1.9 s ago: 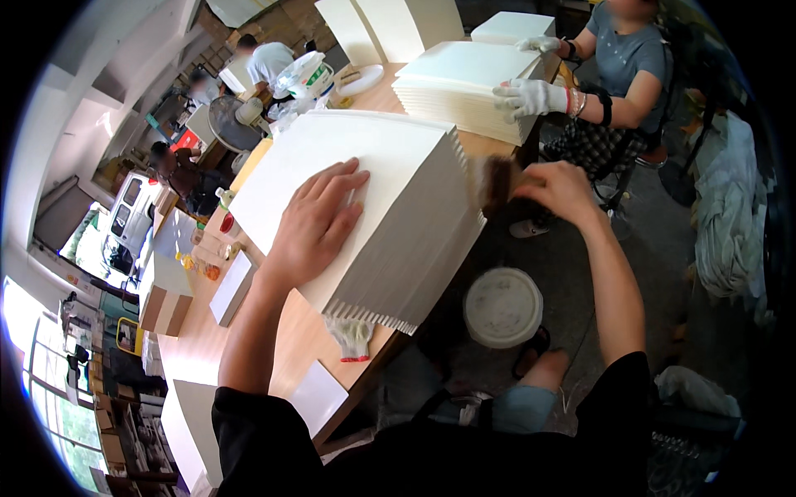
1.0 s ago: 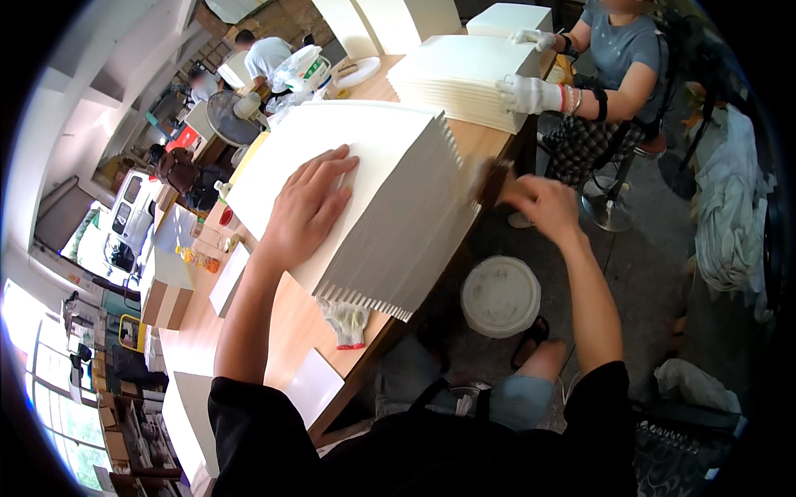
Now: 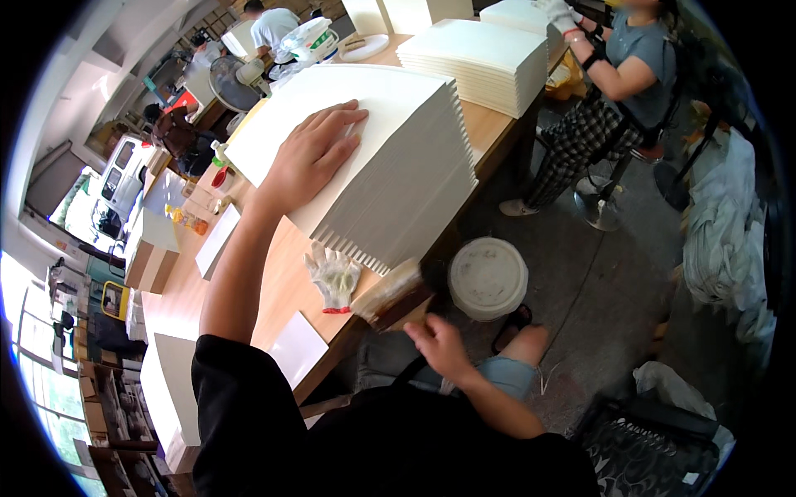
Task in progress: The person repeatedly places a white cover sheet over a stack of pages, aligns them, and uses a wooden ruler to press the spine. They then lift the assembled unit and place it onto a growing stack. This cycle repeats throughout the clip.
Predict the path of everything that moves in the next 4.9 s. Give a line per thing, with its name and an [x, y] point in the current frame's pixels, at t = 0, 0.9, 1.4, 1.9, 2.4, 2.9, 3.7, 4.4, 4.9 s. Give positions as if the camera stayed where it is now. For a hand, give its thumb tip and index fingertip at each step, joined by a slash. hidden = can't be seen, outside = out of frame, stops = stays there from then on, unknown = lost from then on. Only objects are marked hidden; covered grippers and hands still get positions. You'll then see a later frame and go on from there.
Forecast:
wide wooden glue brush: [398, 302] [399, 315] [449, 203] [413, 238] [377, 288] [518, 233] [491, 288] stops
left hand: [351, 138]/[360, 115] [367, 140]/[371, 119] [369, 139]/[374, 116] [361, 136]/[365, 113] [357, 132]/[358, 120] [355, 124]/[362, 121] [302, 208]/[302, 174] [296, 195]/[305, 177] [314, 197]/[312, 178]
right hand: [418, 315]/[422, 324] [411, 330]/[410, 343] [455, 270]/[463, 223] [424, 288]/[432, 241] [393, 343]/[395, 289] [519, 276]/[531, 254] [499, 321]/[510, 308] [302, 303]/[300, 271] [300, 332]/[301, 300]

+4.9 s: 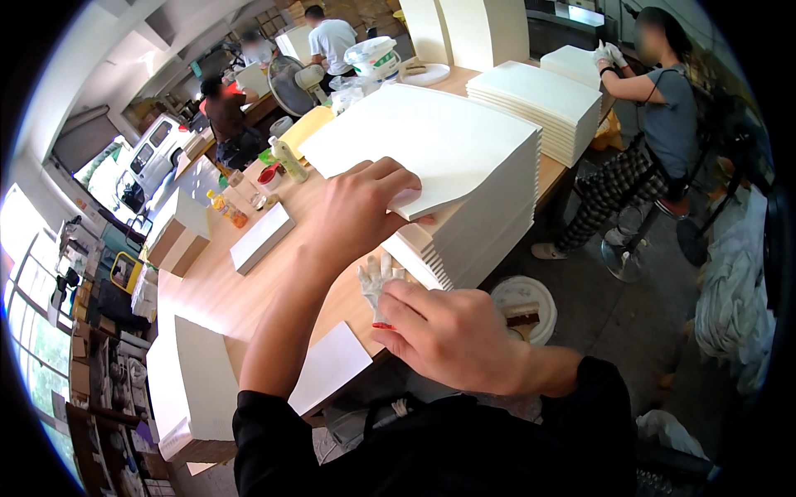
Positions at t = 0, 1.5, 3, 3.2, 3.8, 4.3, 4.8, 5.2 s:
cream paper pad: [420, 143] [298, 253] [294, 318] [280, 322] [280, 321] [265, 324] stops
brown printed cover strip with white back: [330, 365] [330, 365] [330, 365] [330, 365] [330, 365] [330, 365] [279, 373] [285, 359]
left hand: [406, 209]/[411, 190] [230, 290]/[221, 275] [285, 389]/[283, 384] [300, 407]/[287, 391] [299, 408]/[286, 392] [316, 390]/[287, 363] [319, 392]/[303, 361] [306, 371]/[293, 371]
right hand: [383, 336]/[392, 305] [402, 260]/[383, 244] [361, 306]/[366, 304] [360, 310]/[363, 307] [356, 319]/[357, 310] [365, 296]/[363, 288] [373, 356]/[354, 321] [347, 328]/[355, 320]

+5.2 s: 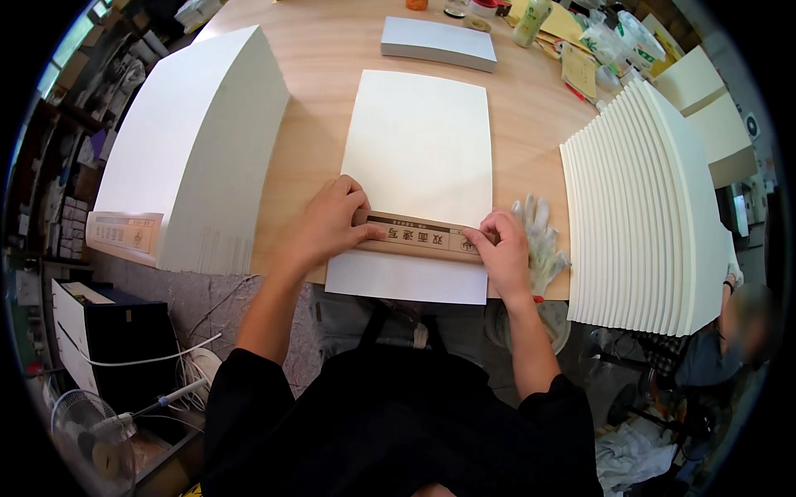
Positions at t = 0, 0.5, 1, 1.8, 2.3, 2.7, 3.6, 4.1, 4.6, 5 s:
white work glove with red cuff: [539, 244] [539, 244] [491, 245] [534, 248] [539, 250] stops
cream paper pad: [420, 152] [420, 152] [420, 152] [423, 154] [436, 109] [143, 100] [165, 120] stops
brown printed cover strip with white back: [419, 236] [419, 235] [419, 239] [445, 236] [450, 149] [155, 195] [130, 218] [117, 232] stops
left hand: [374, 231]/[358, 218] [392, 218]/[421, 200] [423, 218]/[456, 230] [410, 230]/[446, 222] [400, 121]/[396, 119] [113, 217]/[101, 193] [76, 266]/[71, 186] [677, 290]/[697, 279] [680, 280]/[699, 287] [687, 270]/[698, 261]
right hand: [467, 232]/[485, 235] [481, 216]/[490, 220] [500, 255]/[500, 246] [533, 260]/[530, 250] [502, 157]/[482, 163] [250, 62]/[243, 55] [455, 210]/[450, 204] [618, 336]/[645, 327] [607, 332]/[635, 333] [634, 334]/[655, 326]

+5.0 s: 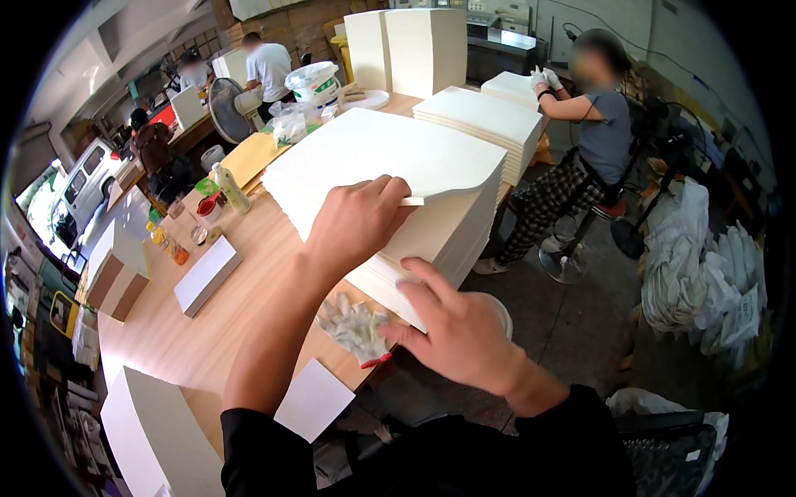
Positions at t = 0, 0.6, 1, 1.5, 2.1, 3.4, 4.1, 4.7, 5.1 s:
cream paper pad: [388, 155] [382, 146] [266, 291] [256, 360] [250, 367] [241, 371] [229, 373] stops
brown printed cover strip with white back: [313, 399] [313, 399] [313, 399] [313, 399] [313, 399] [313, 399] [328, 411] [307, 403] [306, 397]
left hand: [405, 213]/[396, 199] [344, 177]/[339, 167] [176, 335]/[173, 293] [243, 395]/[251, 401] [245, 412]/[248, 413] [283, 451]/[260, 436] [327, 438]/[313, 427] [283, 432]/[270, 423] [282, 416]/[268, 418]
right hand: [390, 323]/[412, 288] [487, 188]/[485, 180] [389, 299]/[366, 280] [327, 339]/[322, 336] [326, 348]/[328, 341] [327, 349]/[327, 343] [348, 333]/[345, 330] [330, 378]/[326, 365] [320, 365]/[328, 357]

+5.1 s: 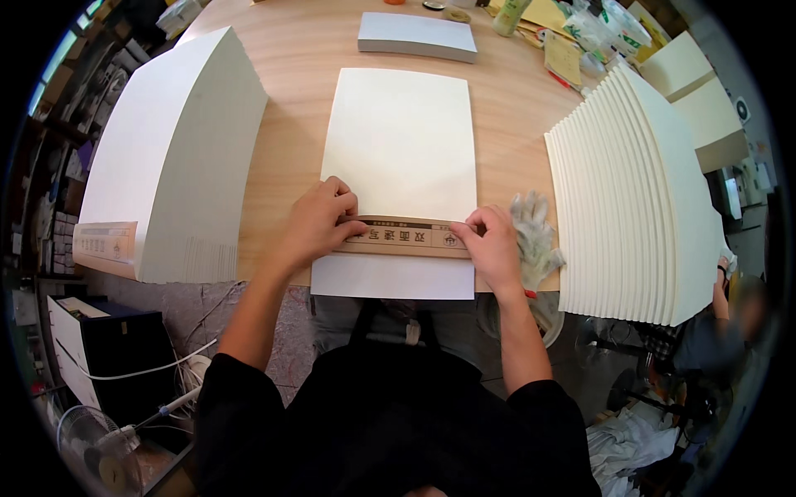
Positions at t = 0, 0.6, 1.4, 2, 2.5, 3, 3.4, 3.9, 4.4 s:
white work glove with red cuff: [534, 240] [523, 239] [451, 241] [514, 255] [534, 237] stops
cream paper pad: [400, 152] [400, 152] [400, 152] [402, 132] [127, 119] [130, 148] [142, 131] stops
cream paper pad: [684, 186] [684, 186] [684, 186] [684, 186] [684, 186] [684, 186] [684, 186] [684, 186] [683, 209]
brown printed cover strip with white back: [404, 237] [410, 234] [396, 233] [418, 202] [132, 221] [124, 228] [103, 241] stops
left hand: [361, 230]/[345, 219] [399, 212]/[459, 220] [418, 206]/[455, 221] [374, 182]/[376, 177] [87, 236]/[74, 215] [105, 246]/[92, 218] [143, 134]/[137, 71] [667, 281]/[677, 273] [668, 267]/[682, 269]
right hand: [455, 227]/[472, 230] [513, 235]/[516, 226] [441, 269]/[440, 262] [511, 187]/[509, 184] [234, 64]/[228, 66] [184, 104]/[208, 97] [433, 242]/[425, 236] [601, 338]/[614, 333] [632, 308]/[672, 293]

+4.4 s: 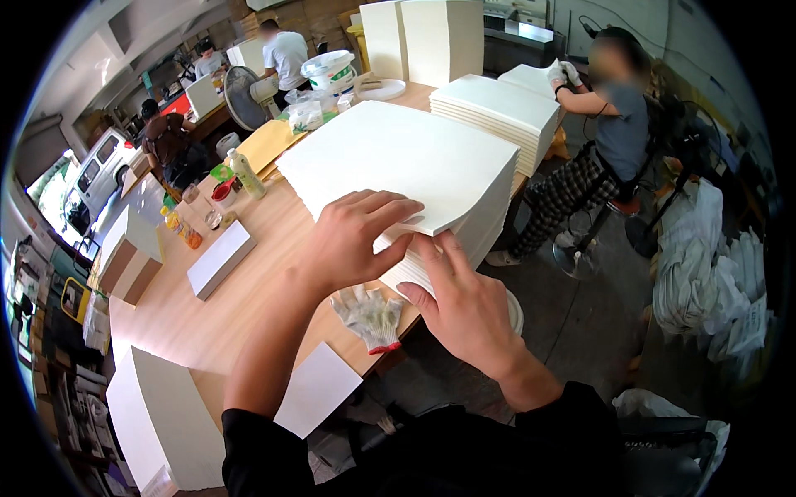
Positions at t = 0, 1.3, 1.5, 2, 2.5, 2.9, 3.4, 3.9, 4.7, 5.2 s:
cream paper pad: [404, 159] [284, 334] [280, 336] [281, 336] [276, 345] stops
brown printed cover strip with white back: [317, 389] [317, 389] [317, 389] [317, 389] [317, 389] [317, 389] [317, 389] [317, 389] [325, 402] [327, 403]
left hand: [403, 226]/[415, 208] [249, 377]/[258, 378] [250, 380]/[256, 383] [265, 418]/[259, 412] [289, 440]/[266, 422] [288, 440]/[267, 422] [289, 439]/[267, 420] [287, 431]/[272, 416] [299, 438]/[293, 428] [298, 442]/[292, 436]
right hand: [404, 288]/[422, 235] [334, 318]/[326, 316] [331, 322]/[329, 319] [334, 327]/[335, 324] [339, 338]/[336, 330] [338, 339]/[335, 331] [342, 348]/[355, 343] [344, 333]/[351, 332] [371, 374]/[356, 361] [372, 369]/[366, 365]

